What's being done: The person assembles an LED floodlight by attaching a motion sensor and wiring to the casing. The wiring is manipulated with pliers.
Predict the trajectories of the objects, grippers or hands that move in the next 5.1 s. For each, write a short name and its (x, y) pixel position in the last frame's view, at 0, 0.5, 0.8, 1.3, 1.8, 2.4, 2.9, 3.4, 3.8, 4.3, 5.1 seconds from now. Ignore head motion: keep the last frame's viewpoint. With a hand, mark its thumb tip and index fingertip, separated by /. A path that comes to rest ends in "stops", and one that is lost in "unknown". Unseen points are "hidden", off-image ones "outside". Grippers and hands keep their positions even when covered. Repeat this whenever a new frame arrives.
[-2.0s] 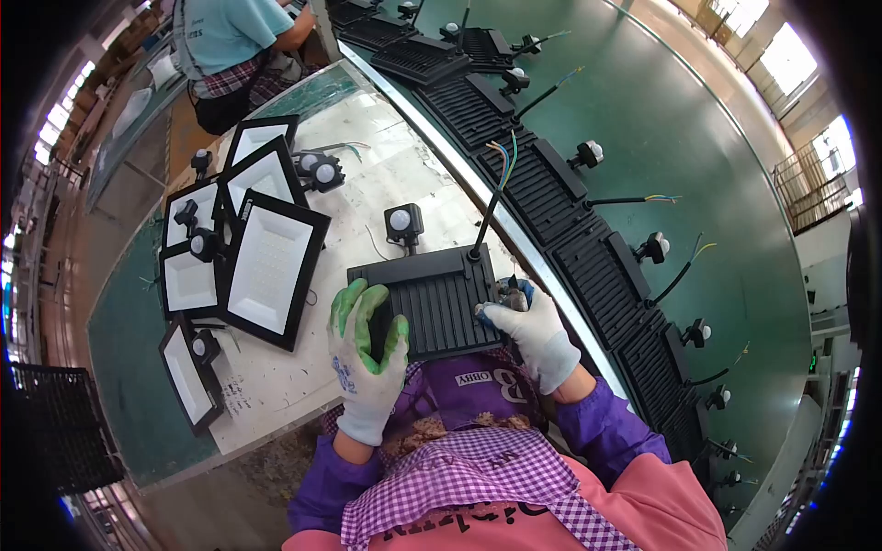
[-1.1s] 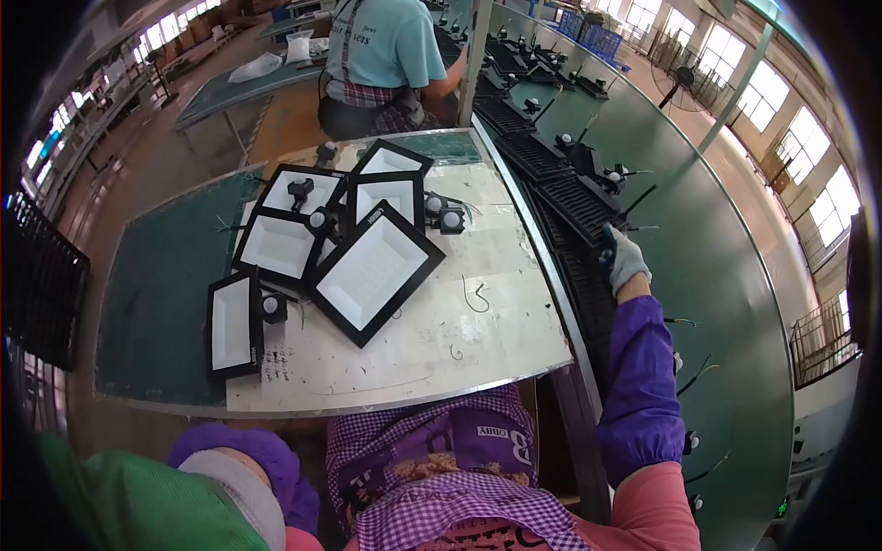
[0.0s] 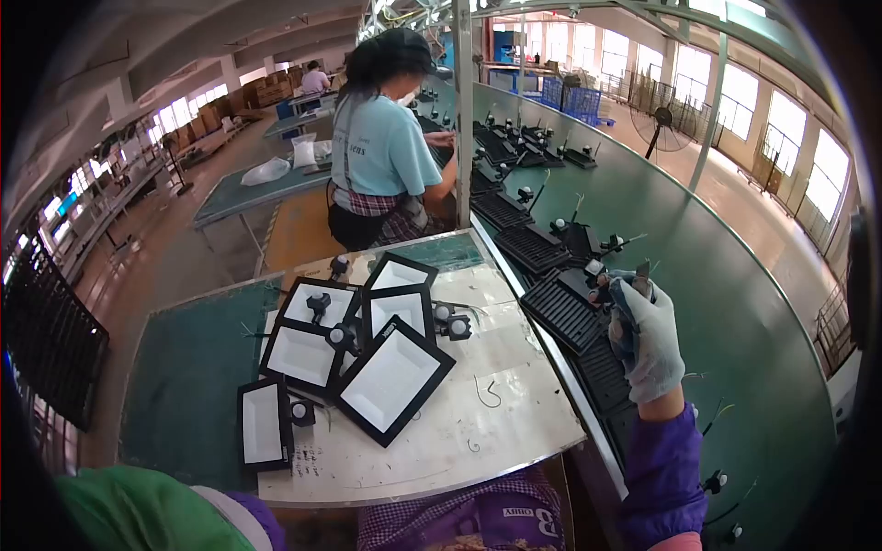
black LED floodlight with motion sensor: (393, 380) (393, 380) (394, 382) (440, 407) (437, 427) (479, 474) (458, 472) (457, 480) (454, 481) (459, 483) (459, 490)
small metal utility knife: (637, 287) (557, 347) (532, 386) (501, 402) (528, 426) (526, 433) (534, 475) (541, 518) (537, 512) (528, 474) (504, 448)
left hand: outside (331, 349)/(313, 320) (353, 341)/(347, 319) (420, 381)/(415, 343) (401, 439)/(401, 421) (443, 523)/(474, 502) (476, 504)/(484, 503) (474, 511)/(483, 504) (480, 515)/(492, 508) (484, 512)/(494, 512) (460, 520)/(470, 516)
right hand: (619, 277)/(608, 280) (553, 343)/(544, 346) (517, 388)/(510, 395) (488, 403)/(479, 411) (516, 423)/(504, 430) (516, 443)/(513, 447) (560, 467)/(550, 476) (534, 530)/(529, 520) (541, 499)/(533, 513) (528, 458)/(528, 475) (498, 439)/(505, 449)

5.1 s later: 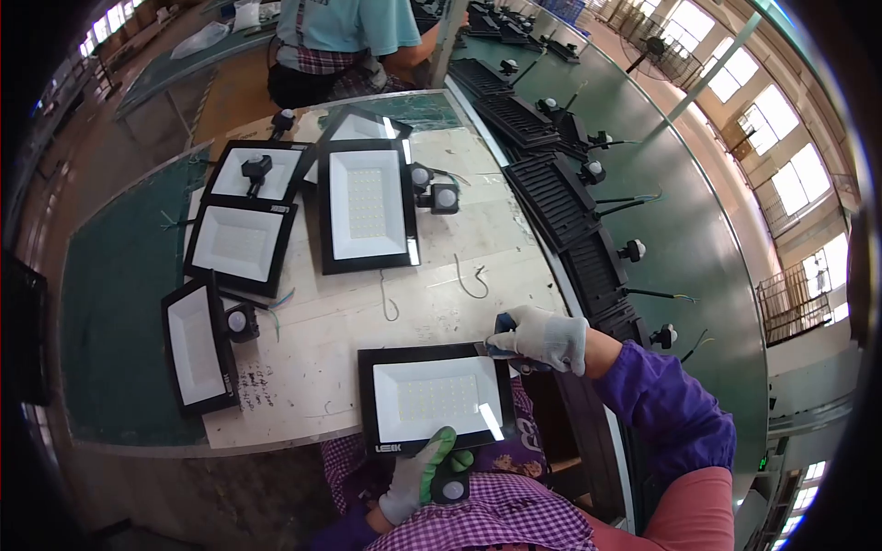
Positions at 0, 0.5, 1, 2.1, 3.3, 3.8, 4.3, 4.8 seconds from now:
black LED floodlight with motion sensor: (436, 398) (437, 396) (424, 415) (425, 440) (420, 403) (431, 401) (447, 410) (480, 380)
small metal utility knife: (499, 351) (386, 355) (386, 342) (352, 448) (421, 328) (535, 405) (471, 500) hidden
left hand: (450, 440)/(457, 432) (449, 432)/(462, 433) (422, 454)/(435, 459) (421, 456)/(434, 463) (415, 429)/(434, 439) (399, 418)/(428, 414) (401, 431)/(438, 410) (482, 393)/(443, 332)
right hand: (493, 341)/(498, 352) (379, 352)/(398, 358) (378, 339)/(385, 337) (346, 445)/(357, 425) (410, 349)/(407, 339) (520, 417)/(522, 416) (467, 518)/(465, 463) (479, 285)/(476, 268)

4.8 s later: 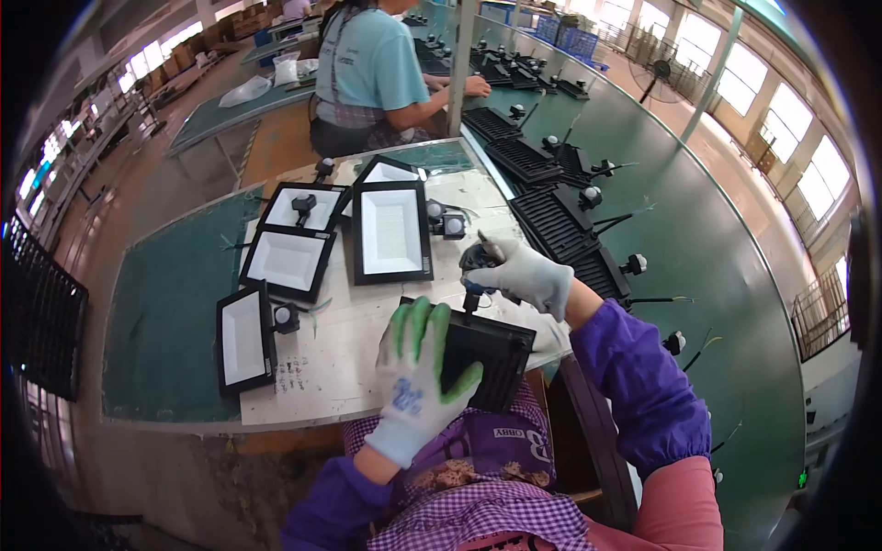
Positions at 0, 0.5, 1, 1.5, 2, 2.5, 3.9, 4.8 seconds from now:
black LED floodlight with motion sensor: (469, 358) (461, 361) (462, 360) (462, 359) (460, 355) (465, 353) (471, 353) (635, 349)
small metal utility knife: hidden hidden hidden hidden (551, 258) (573, 276) (543, 382) hidden
left hand: (469, 368)/(433, 310) (488, 344)/(457, 293) (490, 341)/(459, 295) (489, 344)/(461, 298) (542, 308)/(542, 300) (534, 304)/(539, 298) (438, 341)/(424, 311) (589, 305)/(580, 251)
right hand: (467, 281)/(469, 272) (509, 276)/(501, 275) (540, 326)/(529, 313) (530, 345)/(523, 335) (533, 270)/(527, 273) (549, 285)/(536, 285) (535, 378)/(534, 394) (654, 382)/(655, 390)

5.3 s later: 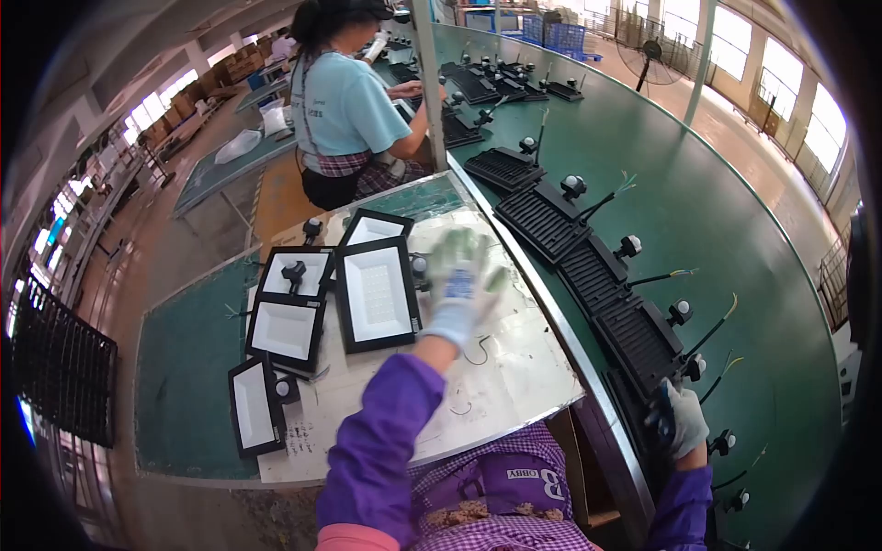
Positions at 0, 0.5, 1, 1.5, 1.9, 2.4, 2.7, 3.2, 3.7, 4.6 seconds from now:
black LED floodlight with motion sensor: (378, 292) (394, 307) (455, 461) (464, 462) (458, 466) (448, 472) (449, 477) (386, 477) (376, 475) (372, 475)
small metal utility knife: hidden (538, 394) (507, 444) (481, 431) (476, 404) (426, 420) (386, 437) (410, 425) (395, 427) (321, 453)
left hand: (501, 271)/(480, 237) (380, 314)/(385, 307) (453, 483)/(459, 467) (460, 484)/(457, 464) (450, 484)/(452, 466) (438, 480)/(447, 464) (433, 483)/(445, 469) (368, 518)/(373, 507) (346, 507)/(350, 501) (349, 506)/(357, 494)
right hand: (662, 384)/(656, 399) (531, 400)/(533, 389) (502, 436)/(497, 449) (472, 419)/(474, 435) (470, 399)/(479, 409) (419, 419)/(441, 415) (383, 435)/(403, 435) (404, 423)/(419, 429) (390, 421)/(404, 423) (316, 448)/(329, 453)

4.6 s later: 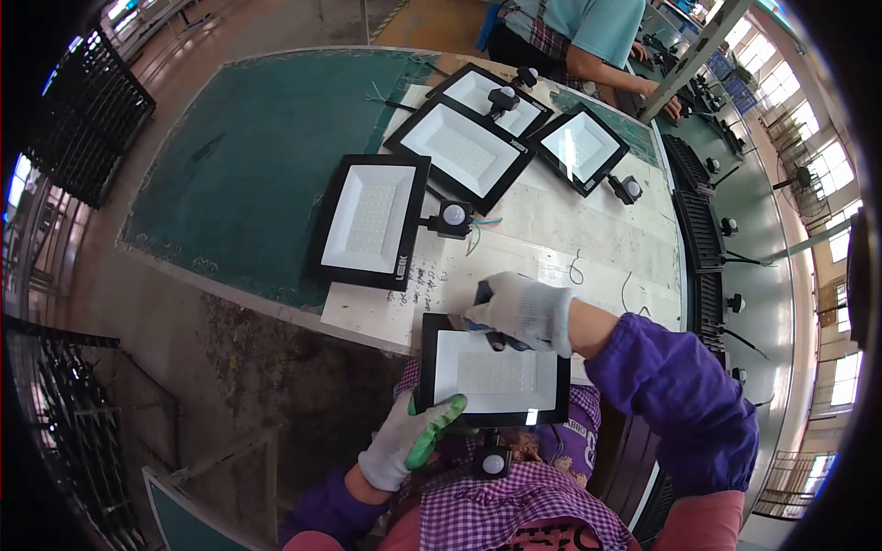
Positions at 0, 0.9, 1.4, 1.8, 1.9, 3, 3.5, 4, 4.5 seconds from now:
black LED floodlight with motion sensor: (493, 372) (498, 363) (498, 364) (504, 362) (507, 363) (599, 329) (601, 331) (610, 340) (612, 340)
small metal utility knife: (469, 324) (465, 383) (457, 407) (465, 390) (527, 387) hidden (708, 333) (661, 337) (654, 350)
left hand: (453, 403)/(457, 388) (429, 350)/(471, 350) (445, 373)/(469, 354) (441, 363)/(476, 355) (445, 364)/(477, 351) (619, 340)/(619, 270) (619, 341)/(619, 270) (623, 352)/(627, 284) (671, 335)/(676, 325)
right hand: (468, 315)/(476, 328) (466, 394)/(452, 381) (487, 426)/(461, 415) (477, 406)/(468, 390) (520, 398)/(512, 377) (645, 268)/(641, 256) (711, 315)/(701, 325) (649, 343)/(647, 329) (643, 351)/(646, 339)

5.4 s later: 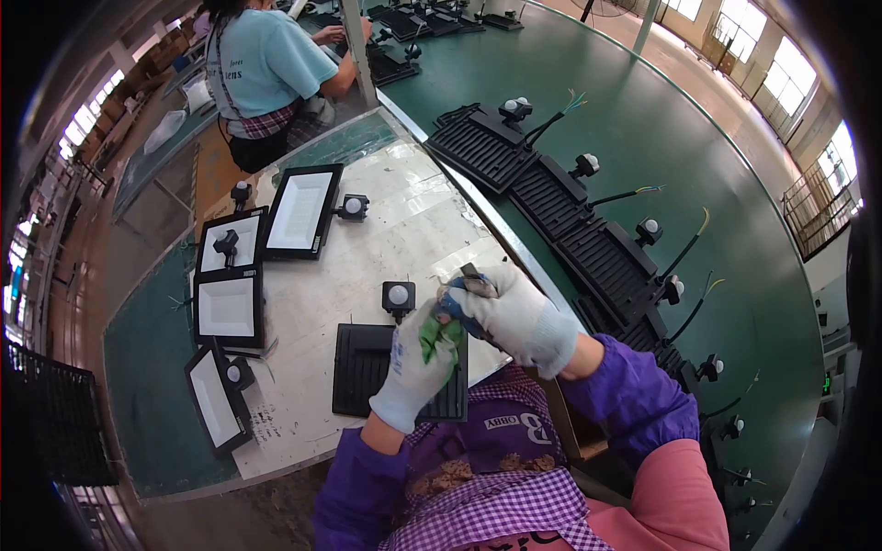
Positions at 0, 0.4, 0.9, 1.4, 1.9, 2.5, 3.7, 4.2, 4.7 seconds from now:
black LED floodlight with motion sensor: (397, 372) (398, 364) (400, 359) (405, 350) (404, 372) (572, 236) (567, 200) stops
black LED floodlight with motion sensor: (302, 211) (302, 211) (302, 211) (302, 211) (302, 211) (302, 211) (439, 339) (453, 411) (462, 409)
small metal utility knife: (477, 282) (490, 278) (486, 280) (493, 290) (499, 382) hidden hidden (538, 339) (475, 391)
left hand: (454, 327)/(453, 310) (462, 336)/(460, 312) (453, 324)/(450, 292) (456, 338)/(452, 304) (356, 367)/(339, 345) (431, 330)/(412, 297) (403, 381)/(384, 353) (449, 440)/(454, 426) (452, 444)/(446, 421)
right hand: (444, 296)/(444, 303) (459, 290)/(451, 308) (453, 285)/(445, 302) (460, 288)/(448, 293) (483, 389)/(484, 402) (618, 267)/(618, 271) (506, 299)/(499, 289) (526, 356)/(530, 334) (466, 372)/(467, 392)

